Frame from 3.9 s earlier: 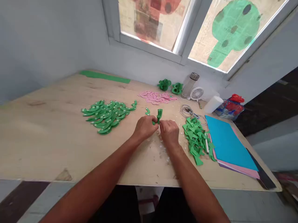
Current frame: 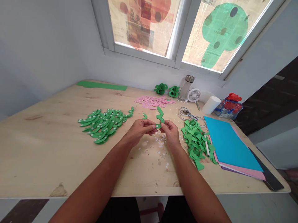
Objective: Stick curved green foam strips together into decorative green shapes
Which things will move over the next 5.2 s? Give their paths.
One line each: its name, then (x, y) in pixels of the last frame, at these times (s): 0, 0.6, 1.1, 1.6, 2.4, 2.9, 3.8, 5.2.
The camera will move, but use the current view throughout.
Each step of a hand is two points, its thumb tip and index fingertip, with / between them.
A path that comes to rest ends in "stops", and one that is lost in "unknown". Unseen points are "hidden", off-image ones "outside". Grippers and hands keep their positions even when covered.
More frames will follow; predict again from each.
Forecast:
layered stack of curved green foam strips: (160, 117) (159, 116) (155, 115) (155, 115) (151, 116) (148, 117) (150, 117) (156, 117)
right hand: (162, 124)/(161, 124) (160, 125)/(160, 124) (160, 127)/(158, 126) (159, 125)/(159, 125) (160, 125)/(160, 125) (158, 127)/(155, 125) (158, 128)/(156, 128) (158, 126)/(159, 127)

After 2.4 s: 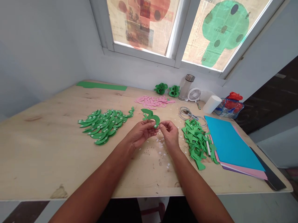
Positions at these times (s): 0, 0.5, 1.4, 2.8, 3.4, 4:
layered stack of curved green foam strips: (151, 116) (149, 117) (150, 117) (156, 117) (159, 116) (161, 117)
left hand: (156, 125)/(156, 123) (157, 125)/(155, 123) (158, 125)/(157, 124) (161, 128)/(158, 127) (162, 129)/(160, 124) (158, 129)/(160, 127)

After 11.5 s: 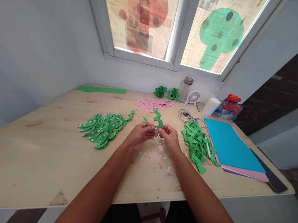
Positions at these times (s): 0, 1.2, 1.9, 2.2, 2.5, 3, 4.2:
layered stack of curved green foam strips: (158, 119) (161, 119) (162, 119) (163, 120) (162, 119) (161, 119) (164, 120)

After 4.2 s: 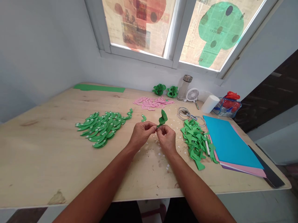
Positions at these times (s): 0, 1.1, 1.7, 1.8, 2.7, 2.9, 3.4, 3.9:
layered stack of curved green foam strips: (163, 118) (163, 119) (164, 120) (164, 120) (164, 121) (164, 119) (157, 117) (150, 114)
left hand: (158, 128)/(159, 129) (158, 128)/(158, 129) (157, 128)/(159, 129) (157, 128)/(158, 129) (157, 129)/(159, 129) (158, 129)/(159, 128) (156, 125)/(155, 127) (150, 122)/(150, 123)
right hand: (158, 129)/(157, 132) (157, 129)/(157, 133) (157, 130)/(157, 132) (157, 130)/(156, 131) (158, 129)/(157, 132) (158, 129)/(158, 133) (158, 130)/(158, 133) (164, 125)/(164, 128)

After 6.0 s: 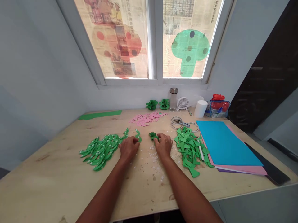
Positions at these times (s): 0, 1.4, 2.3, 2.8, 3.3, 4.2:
single curved green foam strip with white dots: (138, 135) (136, 137) (130, 146) stops
left hand: (137, 144)/(138, 143) (145, 137)/(144, 137) (147, 142)/(148, 143) stops
right hand: (156, 139)/(156, 137) (148, 143)/(148, 146) (148, 141)/(146, 140) (148, 140)/(147, 141) stops

